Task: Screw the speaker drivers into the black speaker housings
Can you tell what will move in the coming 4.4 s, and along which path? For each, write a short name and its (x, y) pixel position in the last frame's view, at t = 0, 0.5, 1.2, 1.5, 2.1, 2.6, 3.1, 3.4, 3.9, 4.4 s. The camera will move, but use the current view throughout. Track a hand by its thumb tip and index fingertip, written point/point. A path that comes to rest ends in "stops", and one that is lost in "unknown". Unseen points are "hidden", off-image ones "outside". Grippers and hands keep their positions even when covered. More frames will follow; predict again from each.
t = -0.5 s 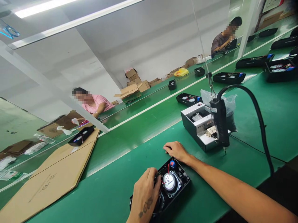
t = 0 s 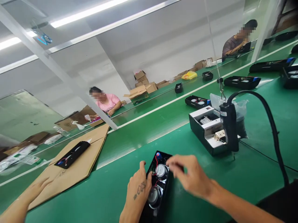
black speaker housing with two drivers: (157, 186) (158, 187) (178, 163) (179, 162) (184, 179) (185, 176) (181, 170) (182, 167) (179, 167) (179, 167)
left hand: (148, 171)/(146, 165) (130, 182)/(133, 177) (163, 173)/(162, 150) (163, 175)/(164, 147) (163, 194)/(167, 170) (167, 191)/(171, 170) (170, 183)/(175, 173) (175, 184)/(176, 177) (173, 171)/(168, 162) (173, 172)/(169, 162)
right hand: (169, 166)/(166, 169) outside (198, 192)/(188, 188) (207, 185)/(202, 195) (191, 196)/(186, 191) (189, 186)/(188, 189) (186, 176)/(181, 179) (185, 185)/(179, 179) (177, 166)/(169, 162) (176, 165)/(169, 160)

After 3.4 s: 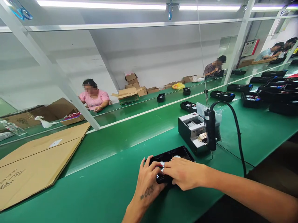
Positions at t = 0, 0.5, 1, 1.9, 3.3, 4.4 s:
left hand: (163, 183)/(165, 176) (163, 169)/(158, 161) (163, 170)/(158, 162) (165, 172)/(159, 167) (165, 173)/(157, 169) (166, 174)/(157, 170)
right hand: (173, 182)/(168, 177) (167, 164)/(159, 161) (166, 164)/(158, 160) (168, 169)/(160, 162) (166, 175)/(163, 166) (166, 175)/(165, 168)

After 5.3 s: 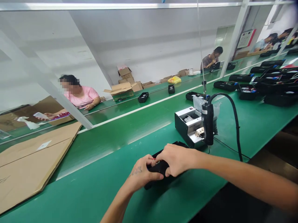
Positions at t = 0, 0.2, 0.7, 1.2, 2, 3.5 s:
black speaker housing with two drivers: (166, 165) (169, 175) (169, 175) (169, 174) (169, 172) (173, 170)
black corded electric screwdriver: (208, 125) (208, 125) (212, 125) (211, 115) (210, 140) (222, 131)
left hand: (163, 178)/(154, 175) (165, 188)/(164, 189) (164, 188)/(163, 190) unknown
right hand: (167, 176)/(158, 168) (201, 128)/(207, 117) (203, 125)/(206, 125) (197, 120)/(201, 118) (189, 149)/(191, 141) (197, 140)/(199, 129)

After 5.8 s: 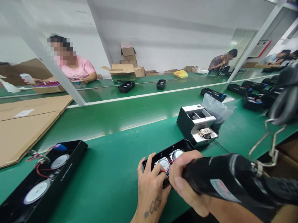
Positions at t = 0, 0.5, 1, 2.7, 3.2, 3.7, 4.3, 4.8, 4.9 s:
black speaker housing with two drivers: (169, 164) (170, 165) hidden (158, 115) (155, 106) stops
black speaker housing with two drivers: (46, 180) (46, 180) (46, 180) (46, 180) (46, 180) (74, 180) (175, 173) (183, 183) (185, 187)
black corded electric screwdriver: hidden (173, 157) (178, 160) (216, 127) stops
left hand: (167, 175)/(167, 180) (168, 175)/(170, 167) unknown

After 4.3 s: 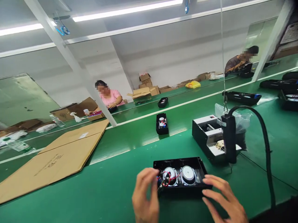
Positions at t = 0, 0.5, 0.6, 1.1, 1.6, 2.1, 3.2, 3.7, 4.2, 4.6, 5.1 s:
black speaker housing with two drivers: (181, 177) (189, 188) (190, 191) (184, 188) (184, 185) (183, 179) (189, 176) (190, 179) (193, 175) (192, 174) (190, 173)
black corded electric screwdriver: (229, 139) (229, 139) (229, 139) (229, 139) (229, 139) (229, 139) (229, 139) (235, 143) (240, 147) (248, 153) (232, 155)
left hand: (156, 178)/(159, 171) (155, 180)/(162, 176) (159, 183)/(163, 178) (161, 182)/(166, 186) (176, 209)/(180, 193) (180, 202)/(181, 197) (178, 198)/(176, 196) (177, 200)/(175, 198) (179, 192)/(179, 193) (179, 192)/(181, 195) (179, 192)/(181, 195)
right hand: (208, 195)/(202, 191) (178, 176)/(175, 180) (184, 185)/(180, 189) (181, 176)/(175, 172) (192, 194)/(187, 203) (193, 198)/(181, 194) (195, 159)/(194, 149) (223, 143)/(225, 138) unknown

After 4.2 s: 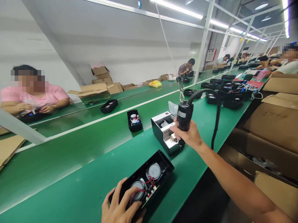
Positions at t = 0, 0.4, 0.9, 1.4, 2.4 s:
black speaker housing with two drivers: (143, 185) (144, 185) (143, 184) (142, 185) (137, 181)
black corded electric screwdriver: (182, 140) (183, 147) (175, 151) (173, 162) (160, 162)
left hand: (139, 203)/(139, 204) (138, 203)/(140, 206) (138, 203)/(140, 206) (137, 202)/(139, 204) (140, 191)/(143, 186)

